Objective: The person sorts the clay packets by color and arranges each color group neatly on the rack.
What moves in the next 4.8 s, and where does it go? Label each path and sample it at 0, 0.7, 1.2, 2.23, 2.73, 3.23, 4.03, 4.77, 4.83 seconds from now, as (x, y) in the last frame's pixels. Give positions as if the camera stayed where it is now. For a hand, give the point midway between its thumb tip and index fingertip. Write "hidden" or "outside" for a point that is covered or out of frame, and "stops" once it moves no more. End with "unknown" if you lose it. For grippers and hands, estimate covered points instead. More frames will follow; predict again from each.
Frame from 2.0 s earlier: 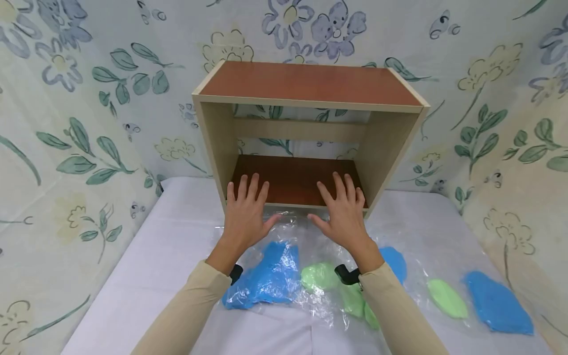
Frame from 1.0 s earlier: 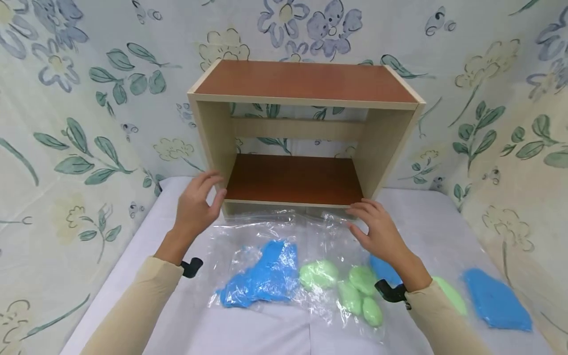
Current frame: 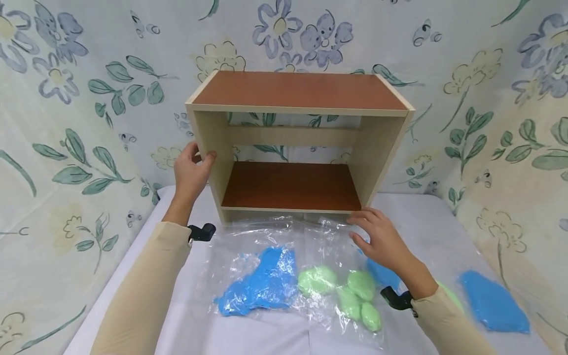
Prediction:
large blue clay packet: (493, 303) (493, 303) (493, 303) (493, 303) (480, 298) (478, 296) (476, 294) (468, 269) (468, 267)
right hand: (355, 230) (378, 232) (425, 243) (471, 267) (496, 294) unknown

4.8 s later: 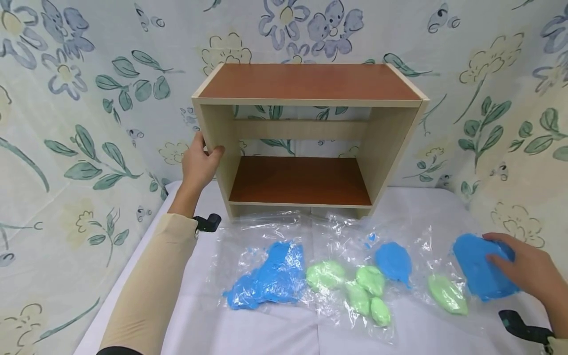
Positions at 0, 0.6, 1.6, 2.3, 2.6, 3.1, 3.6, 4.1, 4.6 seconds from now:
large blue clay packet: (485, 267) (487, 230) (484, 152) (425, 102) (400, 98) (378, 96) (360, 94) (342, 93) (315, 94)
right hand: (497, 245) (506, 211) (521, 136) (459, 89) (433, 81) (408, 82) (381, 100) (362, 99) (337, 98)

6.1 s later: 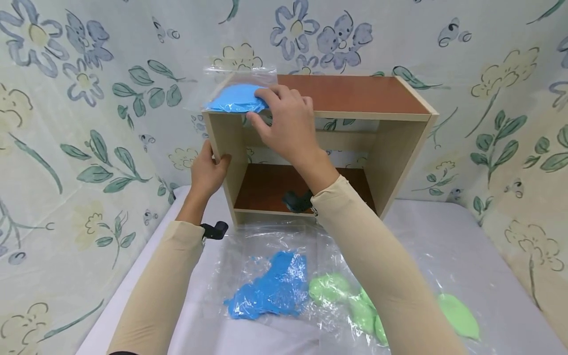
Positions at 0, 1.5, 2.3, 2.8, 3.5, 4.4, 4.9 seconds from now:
right hand: (256, 103) (251, 101) (276, 185) (292, 262) (381, 258) (411, 264) (422, 262)

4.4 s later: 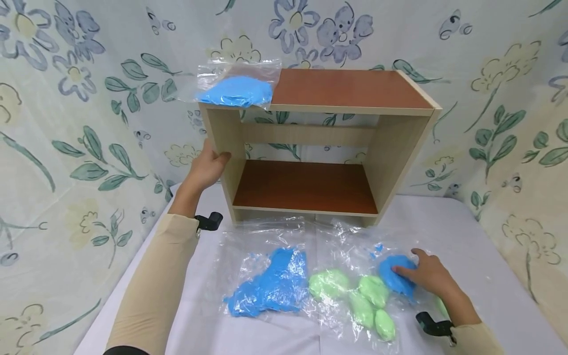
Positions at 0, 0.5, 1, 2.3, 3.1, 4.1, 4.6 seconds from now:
oval blue clay packet: (398, 274) (395, 277) (393, 280) (392, 249) (377, 222) (332, 152) (310, 102)
right hand: (411, 259) (421, 258) (411, 267) (414, 240) (405, 215) (365, 135) (342, 82)

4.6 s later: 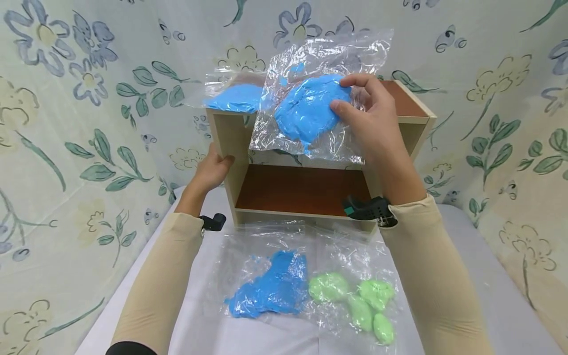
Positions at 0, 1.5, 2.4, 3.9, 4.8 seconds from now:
oval blue clay packet: (311, 108) (296, 95) stops
right hand: (341, 90) (289, 110) (278, 114) (282, 218) (288, 258)

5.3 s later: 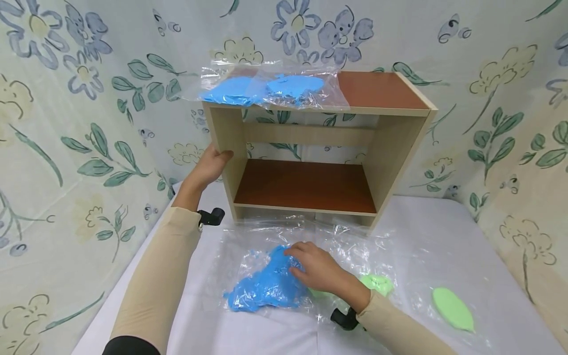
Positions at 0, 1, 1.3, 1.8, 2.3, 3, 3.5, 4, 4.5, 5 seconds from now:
rectangular blue clay packet: (284, 277) (284, 277) (284, 277) (282, 276) (283, 276) (280, 269) (276, 263) (285, 262) (302, 265) (330, 246)
right hand: (291, 264) (299, 272) (287, 248) (294, 251) (293, 255) (284, 254) (276, 251) (286, 247) (306, 252) (340, 237)

